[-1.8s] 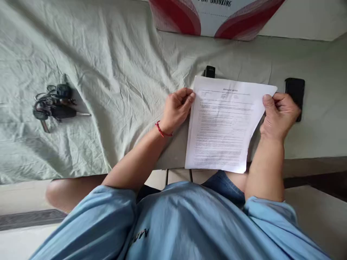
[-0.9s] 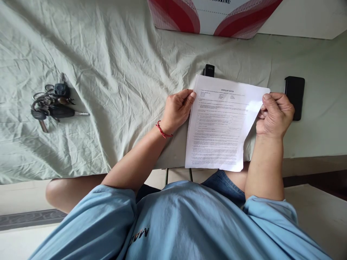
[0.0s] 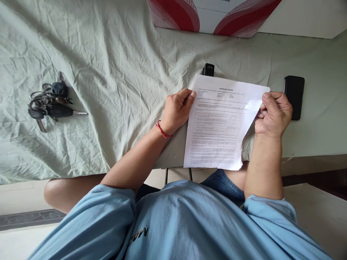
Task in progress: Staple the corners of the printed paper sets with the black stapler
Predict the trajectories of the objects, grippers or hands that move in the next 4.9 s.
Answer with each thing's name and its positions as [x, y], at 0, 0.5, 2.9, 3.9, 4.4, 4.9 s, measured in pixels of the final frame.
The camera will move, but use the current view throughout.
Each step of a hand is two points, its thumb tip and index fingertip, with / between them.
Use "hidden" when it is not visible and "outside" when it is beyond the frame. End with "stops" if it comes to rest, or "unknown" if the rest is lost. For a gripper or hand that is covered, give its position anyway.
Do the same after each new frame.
left hand: [198, 91]/[190, 103] [196, 89]/[184, 103] [188, 109]/[176, 110] [200, 96]/[187, 99] [190, 79]/[177, 97] [193, 82]/[181, 98]
right hand: [262, 92]/[266, 100] [249, 93]/[253, 92] [266, 112]/[255, 101] [243, 101]/[251, 104] [249, 99]/[257, 103] [247, 98]/[254, 103]

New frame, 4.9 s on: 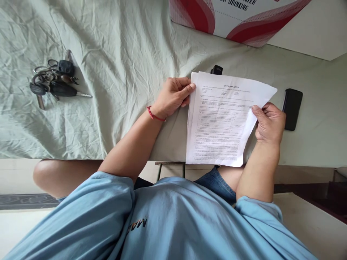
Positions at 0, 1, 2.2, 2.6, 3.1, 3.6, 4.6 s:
stack of printed papers: [223, 119] [223, 118] [218, 119] [219, 120] [217, 134] [222, 135] [223, 134]
left hand: [203, 80]/[187, 95] [203, 79]/[183, 95] [203, 81]/[186, 97] [204, 83]/[183, 96] [199, 95]/[183, 100] [197, 96]/[195, 102] [197, 102]/[197, 106]
right hand: [249, 104]/[255, 109] [257, 98]/[261, 107] [250, 100]/[252, 98] [251, 99]/[249, 105] [240, 112]/[242, 113] [247, 111]/[251, 109] [250, 108]/[251, 116]

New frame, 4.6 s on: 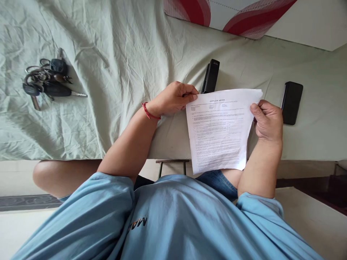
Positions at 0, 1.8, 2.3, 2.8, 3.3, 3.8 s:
stack of printed papers: [221, 130] [237, 62] [236, 104] [213, 127] [215, 138] [213, 135]
left hand: [195, 98]/[194, 103] [187, 79]/[179, 87] [186, 97]/[187, 92] [192, 117]/[179, 113] [200, 123]/[193, 123] [196, 94]/[192, 91]
right hand: [249, 103]/[249, 111] [280, 127]/[265, 102] [254, 117]/[254, 106] [252, 120]/[243, 104] [229, 114]/[229, 116] [228, 110]/[233, 115]

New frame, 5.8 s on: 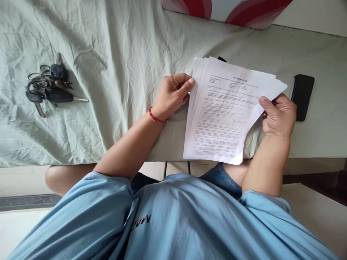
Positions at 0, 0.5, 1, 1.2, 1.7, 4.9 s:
stack of printed papers: [226, 110] [227, 110] [227, 107] [227, 106] [223, 108] [204, 123]
left hand: [197, 78]/[189, 93] [201, 82]/[192, 92] [200, 80]/[191, 91] [196, 77]/[192, 90] [198, 81]/[194, 91] [187, 105]/[174, 97]
right hand: [255, 97]/[262, 96] [259, 95]/[264, 102] [266, 90]/[272, 99] [269, 90]/[273, 100] [262, 90]/[267, 100] [266, 106]/[251, 94]

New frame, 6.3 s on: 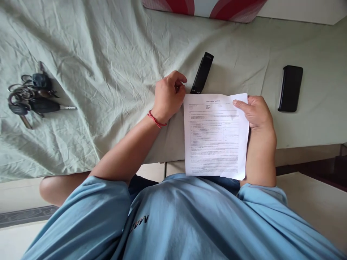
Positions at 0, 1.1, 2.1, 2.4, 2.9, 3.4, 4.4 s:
stack of printed papers: [216, 136] [220, 132] [218, 118] [215, 113] [221, 107] stops
black stapler: [202, 73] [203, 73] [204, 59] stops
left hand: [181, 89]/[187, 85] [192, 90]/[200, 84] [198, 97]/[182, 100] [195, 86]/[177, 92] [189, 77]/[182, 90] [192, 79]/[181, 94] [194, 81]/[185, 93]
right hand: [227, 101]/[232, 105] [236, 95]/[239, 101] [246, 89]/[248, 90] [240, 95]/[249, 93] [251, 86]/[259, 93] [251, 85]/[261, 91] [257, 79]/[262, 89]

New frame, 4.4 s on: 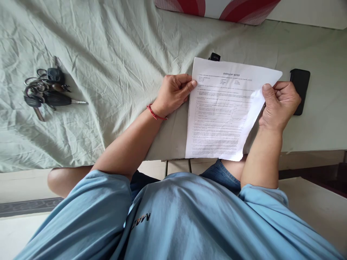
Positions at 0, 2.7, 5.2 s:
stack of printed papers: [224, 109] [208, 116] [222, 126]
black stapler: [215, 57] [215, 57] [210, 72]
left hand: [202, 80]/[191, 92] [186, 112]/[173, 111] [198, 93]/[205, 85]
right hand: [263, 81]/[268, 91] [276, 99]/[262, 91] [242, 98]/[245, 101]

